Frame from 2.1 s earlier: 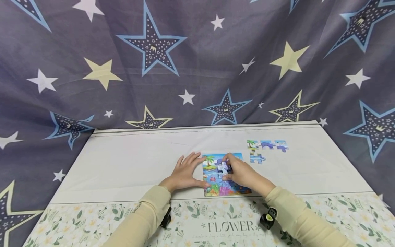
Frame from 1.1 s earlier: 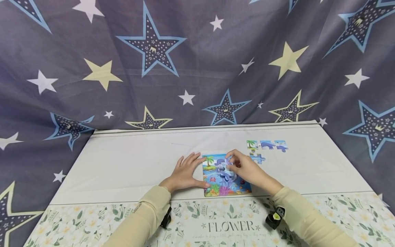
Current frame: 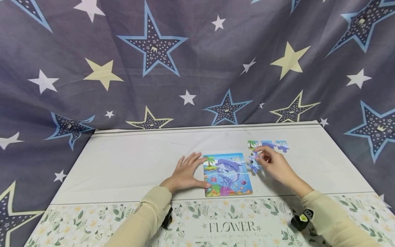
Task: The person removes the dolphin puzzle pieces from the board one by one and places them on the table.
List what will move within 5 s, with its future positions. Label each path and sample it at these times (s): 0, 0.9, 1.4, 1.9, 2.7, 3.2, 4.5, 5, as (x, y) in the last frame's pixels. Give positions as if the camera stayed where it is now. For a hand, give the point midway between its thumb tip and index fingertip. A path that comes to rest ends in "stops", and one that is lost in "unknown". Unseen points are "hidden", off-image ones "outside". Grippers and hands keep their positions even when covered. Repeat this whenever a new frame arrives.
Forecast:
blue and white dolphin-belly puzzle piece: (254, 163) (269, 159) stops
right hand: (250, 155) (266, 150) (267, 151) (268, 151) (256, 153) (240, 165) (230, 171) (230, 171)

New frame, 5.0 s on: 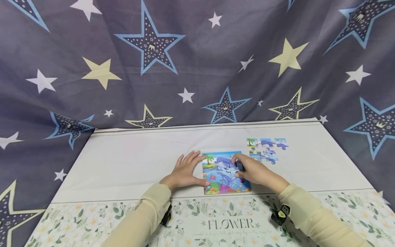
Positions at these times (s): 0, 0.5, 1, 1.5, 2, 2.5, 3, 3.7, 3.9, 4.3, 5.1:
blue sea and dolphin-snout edge puzzle piece: (235, 169) (235, 168) (238, 167) (247, 166) (261, 161) (273, 159) (280, 156) (288, 156) stops
right hand: (229, 169) (229, 167) (234, 164) (245, 164) (258, 159) (268, 155) (276, 151) (286, 151) (284, 151) (284, 151) (264, 151)

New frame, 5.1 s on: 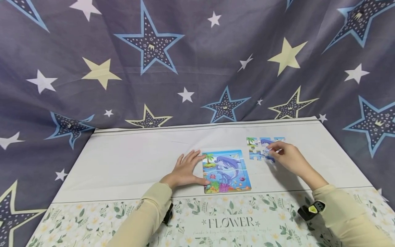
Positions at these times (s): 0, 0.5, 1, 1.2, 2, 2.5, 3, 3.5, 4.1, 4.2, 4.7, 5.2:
red fish and green coral corner puzzle piece: (212, 183) (212, 183) (212, 183) (212, 183) (213, 183) (213, 182) (213, 181) (214, 179) (228, 175) (232, 174) (245, 166) (254, 165)
right hand: (264, 150) (238, 162) (220, 171) (214, 173) (208, 180) (208, 179) (210, 175) (209, 172) (225, 167) (228, 166) (242, 159) (250, 156)

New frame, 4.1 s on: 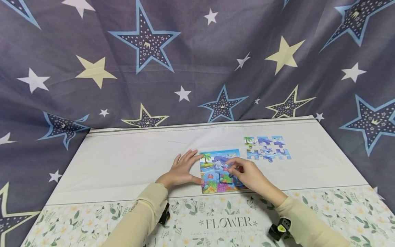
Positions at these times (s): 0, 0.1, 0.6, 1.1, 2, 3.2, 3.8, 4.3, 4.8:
red fish and green coral corner puzzle piece: (226, 175) (229, 174) (243, 166) (251, 164) (255, 165) stops
right hand: (222, 167) (226, 166) (240, 158) (248, 156) (251, 159) (252, 159) (247, 160) (238, 164) (226, 172)

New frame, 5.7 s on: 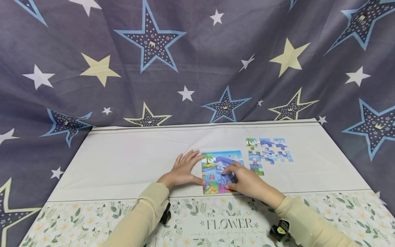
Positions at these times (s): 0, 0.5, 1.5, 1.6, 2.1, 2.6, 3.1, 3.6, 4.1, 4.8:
dolphin-tail and pink coral puzzle piece: (225, 185) (225, 184) (224, 184) (224, 184) (226, 182) (236, 178) (249, 174) (262, 172) (273, 171) (275, 172)
right hand: (219, 180) (219, 181) (218, 181) (219, 181) (222, 177) (232, 172) (245, 169) (257, 165) (268, 164) (271, 167)

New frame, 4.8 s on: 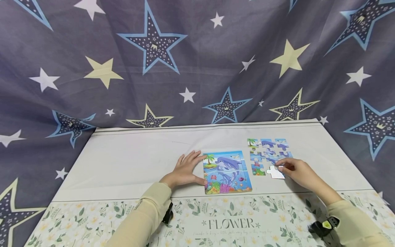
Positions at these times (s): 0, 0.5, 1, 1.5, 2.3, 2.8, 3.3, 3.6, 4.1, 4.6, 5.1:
blue corner puzzle piece with small fish: (243, 183) (243, 183) (243, 183) (243, 183) (242, 182) (240, 181) (239, 180) (240, 180) (244, 179) (254, 178) (265, 176)
right hand: (272, 167) (274, 165) (260, 167) (243, 174) (232, 179) (230, 181) (231, 181) (233, 181) (237, 176) (248, 172) (258, 169)

